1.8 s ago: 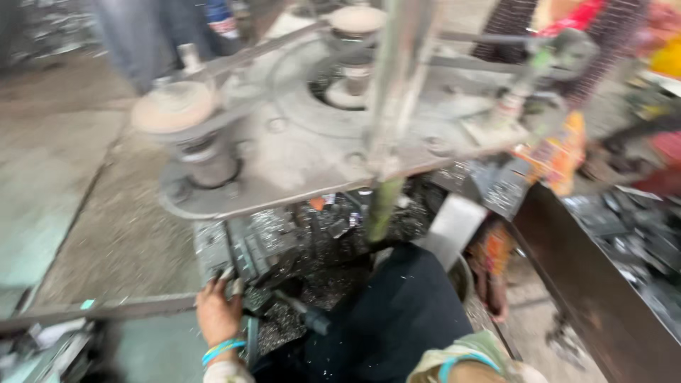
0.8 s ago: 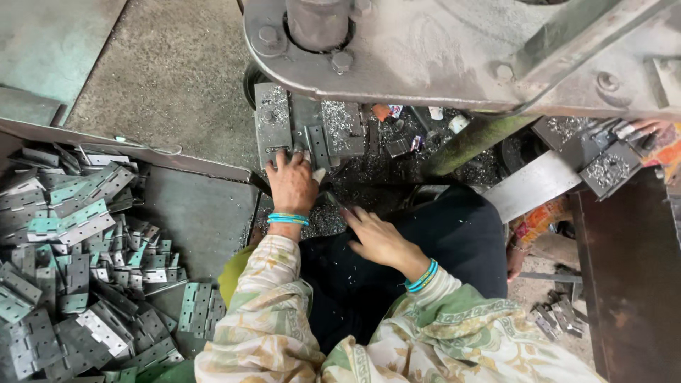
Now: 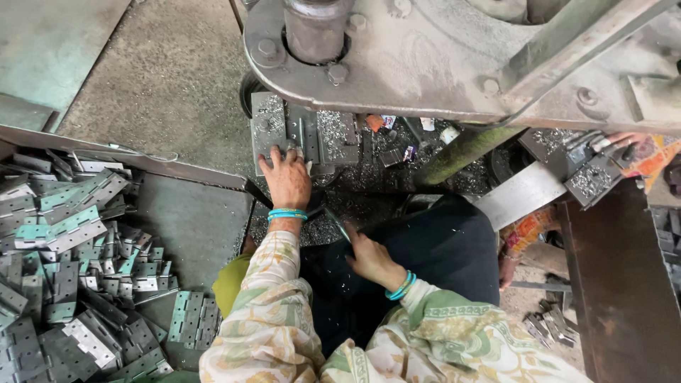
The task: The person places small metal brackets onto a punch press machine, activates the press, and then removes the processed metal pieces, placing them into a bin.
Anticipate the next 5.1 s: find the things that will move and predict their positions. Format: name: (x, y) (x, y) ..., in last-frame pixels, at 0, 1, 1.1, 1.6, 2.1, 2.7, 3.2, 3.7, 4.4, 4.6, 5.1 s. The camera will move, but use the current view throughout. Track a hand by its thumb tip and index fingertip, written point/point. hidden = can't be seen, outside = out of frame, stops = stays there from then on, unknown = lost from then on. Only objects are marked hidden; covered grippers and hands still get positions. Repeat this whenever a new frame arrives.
bent metal press lever with dark grip: (335, 220) (336, 224) (335, 222) (334, 220) (336, 222) (339, 204) (330, 210) (329, 207) (327, 207) (328, 208) (328, 212)
steel hinge with holes: (302, 139) (301, 123) (302, 125) (301, 124) (301, 120) (342, 127) (342, 127) (342, 127) hidden hidden hidden
steel hinge with holes: (208, 323) (208, 323) (208, 323) (208, 323) (208, 323) hidden hidden hidden (301, 143) (303, 145) (302, 134)
left hand: (299, 168)/(297, 159) (304, 143)/(297, 132) (305, 147)/(296, 139) (305, 142)/(296, 127) (300, 144)/(297, 134) (214, 219)/(198, 207) unknown
right hand: (349, 261)/(351, 222) (349, 261)/(347, 224) (349, 256)/(347, 219) (348, 252)/(345, 217) (352, 258)/(348, 226) (339, 238)/(337, 215) (331, 241)/(329, 218) (329, 239)/(327, 214) (339, 237)/(336, 212) (340, 239)/(336, 211) (346, 246)/(343, 211)

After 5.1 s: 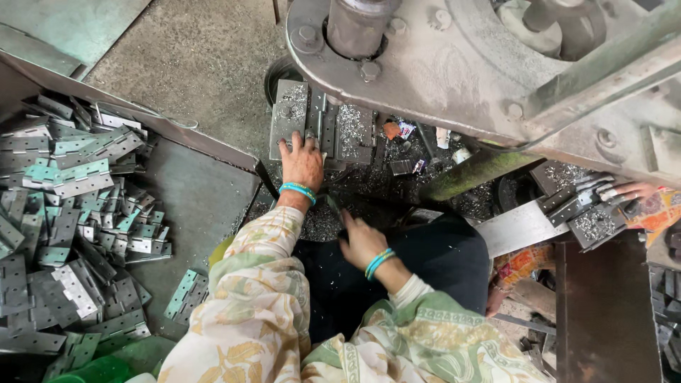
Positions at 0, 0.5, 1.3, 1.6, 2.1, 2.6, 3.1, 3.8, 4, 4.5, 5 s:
bent metal press lever with dark grip: (333, 205) (340, 220) (334, 203) (339, 220) (338, 215) (339, 213) (336, 204) stops
steel hinge with holes: (320, 126) (325, 125) (324, 114) (326, 113) (325, 104) (326, 101) (326, 113) (323, 145) (323, 145) (328, 144) (328, 131)
left hand: (316, 160)/(312, 153) (319, 155)/(317, 147) (317, 139)/(317, 130) (319, 139)/(318, 129) (322, 127)/(318, 119) (321, 126)/(318, 113) (327, 141)/(320, 132) (318, 160)/(318, 151) (317, 151)/(310, 146) (310, 141)/(300, 121) (324, 153)/(319, 145)
right hand: (341, 243)/(345, 208) (343, 256)/(350, 222) (344, 242)/(348, 211) (344, 253)/(347, 221) (342, 242)/(343, 207) (342, 247)/(344, 212) (344, 237)/(344, 203) (345, 238)/(345, 207) (353, 192)/(362, 163) (344, 169)/(342, 157) (350, 245)/(352, 210)

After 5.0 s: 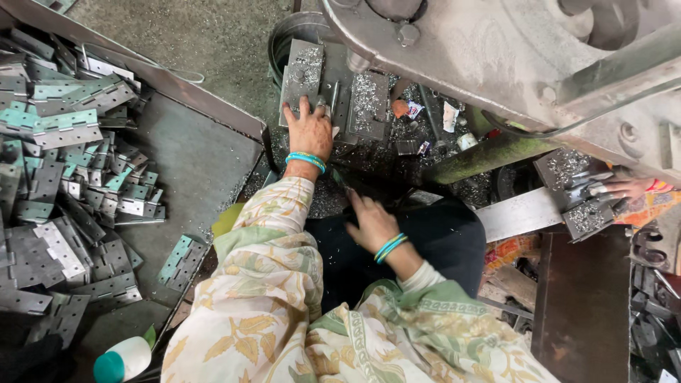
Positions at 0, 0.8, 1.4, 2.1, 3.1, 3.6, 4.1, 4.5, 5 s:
bent metal press lever with dark grip: (338, 180) (338, 196) (336, 191) (340, 185) (337, 193) (330, 177) stops
steel hinge with holes: (335, 101) (330, 95) (331, 82) (331, 76) (329, 62) (331, 67) stops
steel hinge with holes: (182, 263) (182, 263) (182, 263) (182, 263) (182, 263) (188, 248) (183, 235) (321, 121) (327, 109)
left hand: (329, 126)/(323, 117) (323, 125)/(320, 117) (323, 111)/(321, 100) (323, 106)/(321, 100) (317, 101)/(314, 87) (189, 261)/(173, 243) (178, 240)/(169, 220) (296, 123)/(315, 108) (322, 139)/(320, 119)
right hand: (349, 223)/(354, 188) (341, 232)/(349, 199) (340, 225)/(349, 190) (343, 219)/(350, 185) (340, 226)/(344, 190) (340, 215)/(342, 182) stops

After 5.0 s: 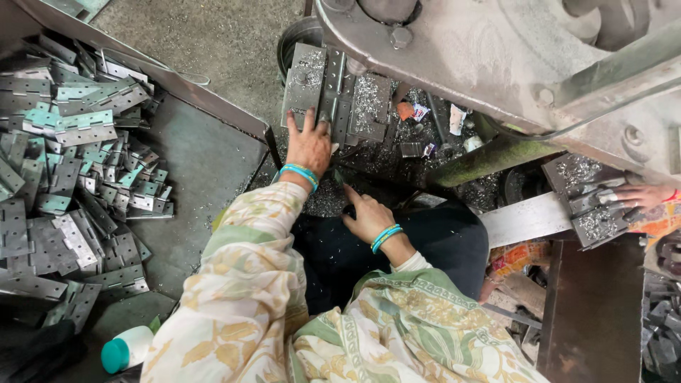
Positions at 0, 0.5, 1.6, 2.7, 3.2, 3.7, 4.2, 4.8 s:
bent metal press lever with dark grip: (339, 179) (340, 193) (343, 197) (342, 188) (341, 186) (339, 180) stops
steel hinge with holes: (333, 112) (336, 84) (336, 81) (339, 73) (339, 76) (332, 121) (330, 122) (330, 110)
left hand: (329, 142)/(328, 122) (331, 126)/(328, 116) (333, 112)/(331, 98) (334, 103)/(333, 87) (334, 109)/(334, 93) (323, 145)/(321, 133) (332, 130)/(325, 123) (329, 134)/(322, 117)
right hand: (345, 217)/(347, 182) (344, 234)/(351, 197) (344, 233)/(351, 197) (347, 223)/(350, 190) (348, 224)/(352, 189) (345, 215)/(349, 182) (368, 165)/(383, 135) (340, 151)/(337, 129)

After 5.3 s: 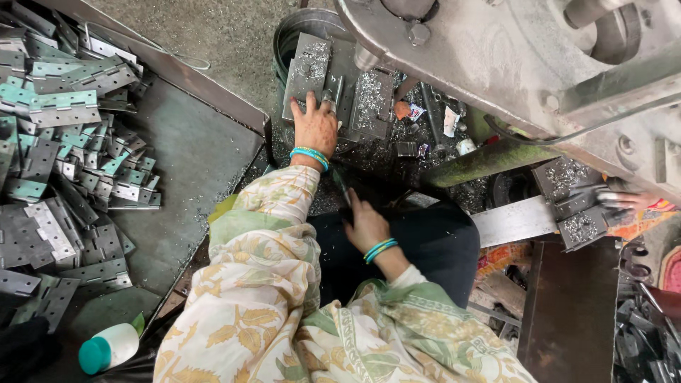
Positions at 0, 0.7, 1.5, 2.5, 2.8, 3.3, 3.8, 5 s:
bent metal press lever with dark grip: (342, 185) (339, 192) (339, 181) (333, 172) (334, 171) (341, 172) (339, 173) (335, 173)
steel hinge with holes: (338, 96) (341, 81) (339, 68) stops
left hand: (330, 122)/(327, 116) (332, 111)/(331, 104) (331, 108)/(330, 92) (183, 169)/(166, 156) (126, 165)/(86, 149) (71, 102)/(34, 100) (72, 81)/(43, 82) (202, 188)/(200, 167)
right hand: (344, 223)/(353, 188) (340, 228)/(349, 193) (344, 218)/(349, 183) (341, 210)/(344, 177) (343, 209)/(346, 176) (356, 212)/(353, 178) (355, 213)/(351, 178) (346, 211)/(346, 177)

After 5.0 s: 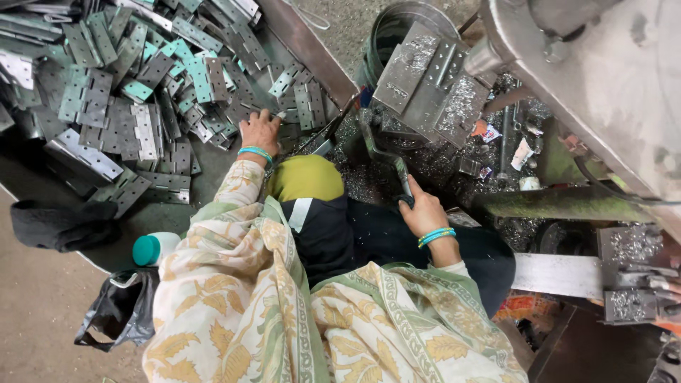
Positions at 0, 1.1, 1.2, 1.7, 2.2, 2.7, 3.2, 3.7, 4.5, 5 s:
bent metal press lever with dark grip: (400, 166) (400, 170) (400, 170) (398, 172) (391, 183) (391, 185) (392, 185) (385, 187) (395, 181) (385, 188)
steel hinge with holes: (266, 117) (422, 101) (428, 101) (421, 101) (424, 90) (427, 89) (428, 84) (429, 81) (433, 78) (431, 76)
left hand: (273, 141)/(277, 122) (426, 121)/(423, 90) (420, 137)/(421, 120) (406, 122)/(404, 112) (410, 118)/(407, 109) (409, 116)/(409, 104) (409, 108)/(410, 99) (414, 111)/(414, 98) (414, 103)/(413, 93) (417, 112)/(416, 92)
right hand: (401, 203)/(411, 172) (396, 207)/(407, 176) (393, 208)/(407, 177) (393, 209)/(407, 177) (382, 221)/(402, 186) (381, 216)/(400, 187) (385, 215)/(400, 185) (375, 217)/(393, 189) (389, 213)/(403, 183) (375, 220)/(393, 190)

